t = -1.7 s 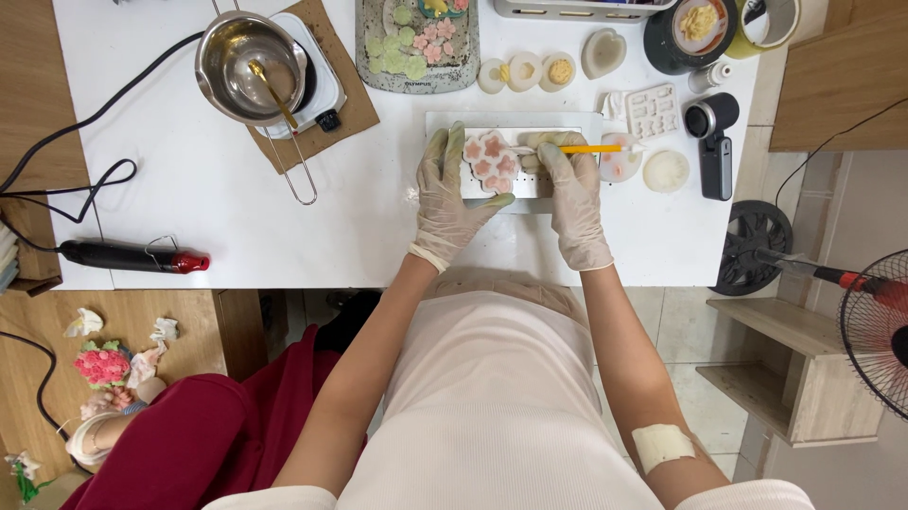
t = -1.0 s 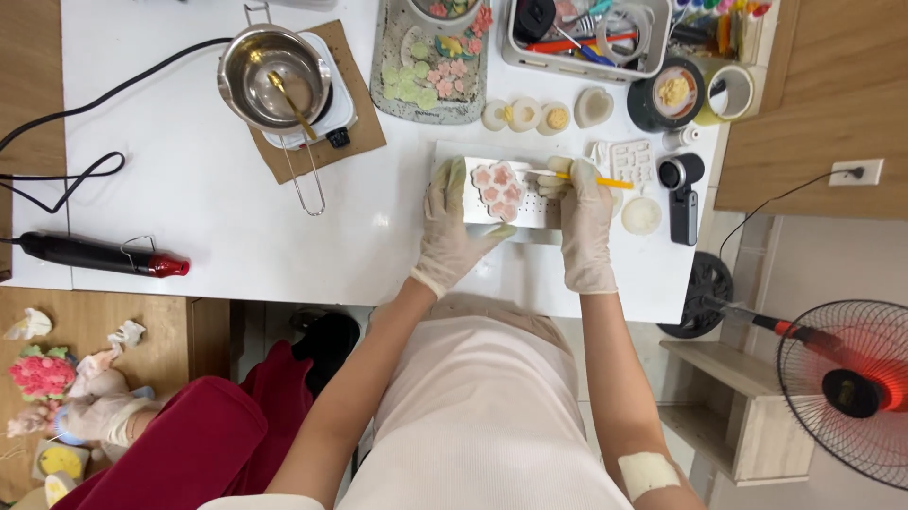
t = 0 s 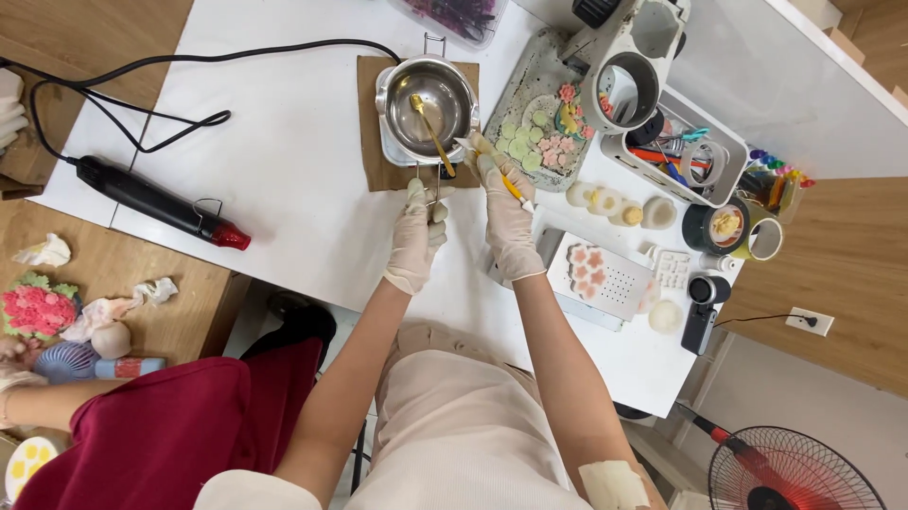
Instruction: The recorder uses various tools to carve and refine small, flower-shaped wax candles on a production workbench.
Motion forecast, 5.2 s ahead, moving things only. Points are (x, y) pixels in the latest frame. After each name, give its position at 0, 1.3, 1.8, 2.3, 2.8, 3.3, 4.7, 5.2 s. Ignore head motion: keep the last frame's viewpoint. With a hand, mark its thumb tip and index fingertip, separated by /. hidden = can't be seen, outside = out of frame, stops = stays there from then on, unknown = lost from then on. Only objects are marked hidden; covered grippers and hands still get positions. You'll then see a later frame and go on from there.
yellow-handled carving tool: (505, 181) (548, 249) (670, 342) (664, 318) (668, 321) (665, 323) (670, 325) (683, 320)
silicone mold with pink wax flowers: (586, 271) (586, 271) (586, 271) (591, 278) (589, 276) (587, 276) (588, 277) (603, 283)
steel melting pot with wire handle: (427, 109) (439, 108) (466, 136) stops
left hand: (417, 184)/(449, 194) (418, 180)/(442, 195) (537, 264)/(502, 226) (605, 321)/(609, 245) (604, 316)/(603, 244) (601, 317)/(603, 247) (599, 317)/(603, 247) (626, 321)/(625, 249)
right hand: (485, 159)/(479, 142) (520, 230)/(518, 219) (649, 318)/(646, 306) (643, 302)/(637, 292) (645, 302)/(640, 293) (640, 307)/(635, 299) (643, 309)/(639, 302) (660, 303)/(649, 296)

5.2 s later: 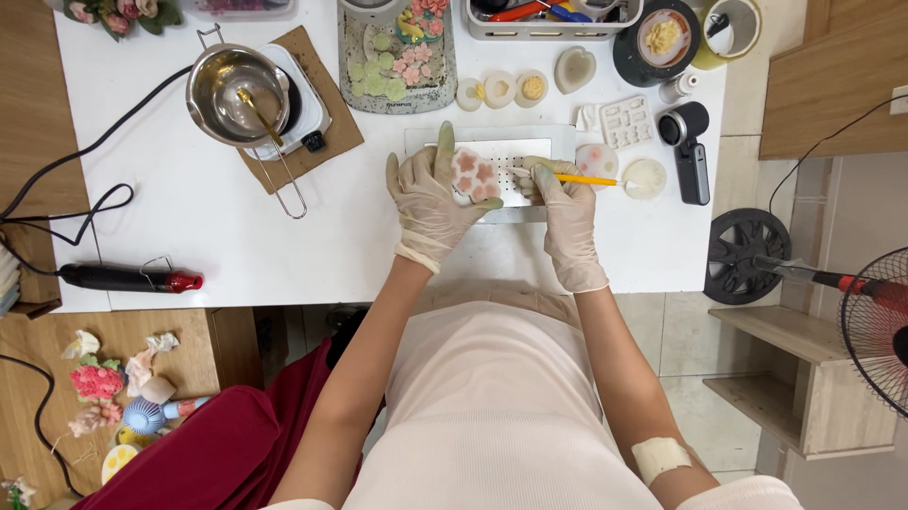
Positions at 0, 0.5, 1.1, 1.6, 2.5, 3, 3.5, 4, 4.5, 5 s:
yellow-handled carving tool: (576, 177) (590, 183) (547, 137) (547, 142) (531, 111) (532, 111) (532, 111) (538, 109) (552, 103) (547, 129)
silicone mold with pink wax flowers: (474, 176) (481, 168) (465, 173) (475, 158) (486, 153) stops
left hand: (501, 205)/(444, 129) (499, 201)/(454, 138) (465, 215)/(438, 171) (499, 189)/(438, 136) (504, 184)/(453, 129) stops
right hand: (538, 170)/(529, 166) (558, 166)/(541, 164) (515, 126)/(503, 124) (515, 134)/(511, 126) (501, 114)/(488, 119) (501, 116)/(488, 123) (503, 119)/(494, 122) (508, 115)/(497, 122) (520, 107)/(511, 114) (517, 130)/(514, 133)

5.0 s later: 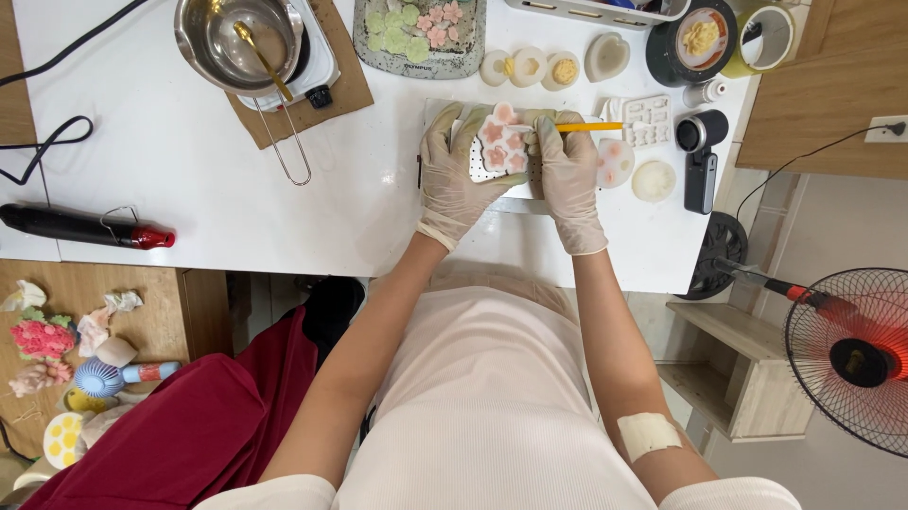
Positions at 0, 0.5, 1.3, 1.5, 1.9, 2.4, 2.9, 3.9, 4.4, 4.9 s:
yellow-handled carving tool: (575, 126) (569, 129) (569, 126) (570, 127) (571, 125) (597, 115) (606, 107) (317, 72) (318, 86) (330, 115)
steel melting pot with wire handle: (238, 34) (238, 34) (238, 34) (238, 34) (238, 34) (238, 34) (238, 34) (208, 15) (200, 6) (228, 16)
left hand: (521, 178)/(478, 114) (523, 178)/(479, 112) (522, 176)/(479, 114) (522, 177)/(480, 112) (522, 177)/(480, 111) (520, 180)/(476, 113) (417, 168)/(369, 135) (256, 112)/(296, 123) (251, 110)/(293, 123) (267, 114)/(302, 124)
right hand: (543, 123)/(538, 125) (537, 125)/(533, 127) (535, 126)/(531, 125) (537, 126)/(531, 126) (539, 124)/(534, 125) (567, 106)/(550, 108) (582, 95)/(563, 96) (289, 56)/(286, 47) (294, 72)/(291, 56) (315, 99)/(308, 80)

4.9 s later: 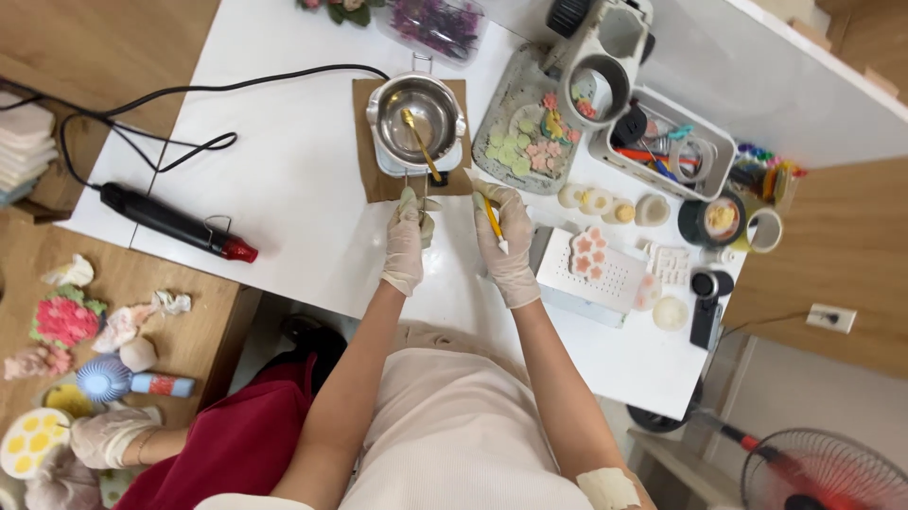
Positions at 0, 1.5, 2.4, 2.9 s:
yellow-handled carving tool: (490, 213) (697, 295) (692, 279) (687, 281)
silicone mold with pink wax flowers: (587, 254) (587, 254) (597, 268) (598, 269)
steel melting pot with wire handle: (416, 120) (482, 162) stops
left hand: (410, 193)/(433, 206) (619, 312)/(589, 243) (617, 308)/(621, 244) (618, 307)/(621, 244)
right hand: (480, 198)/(483, 184) (681, 282)/(671, 276) (670, 272)/(662, 274) (666, 274)/(657, 273)

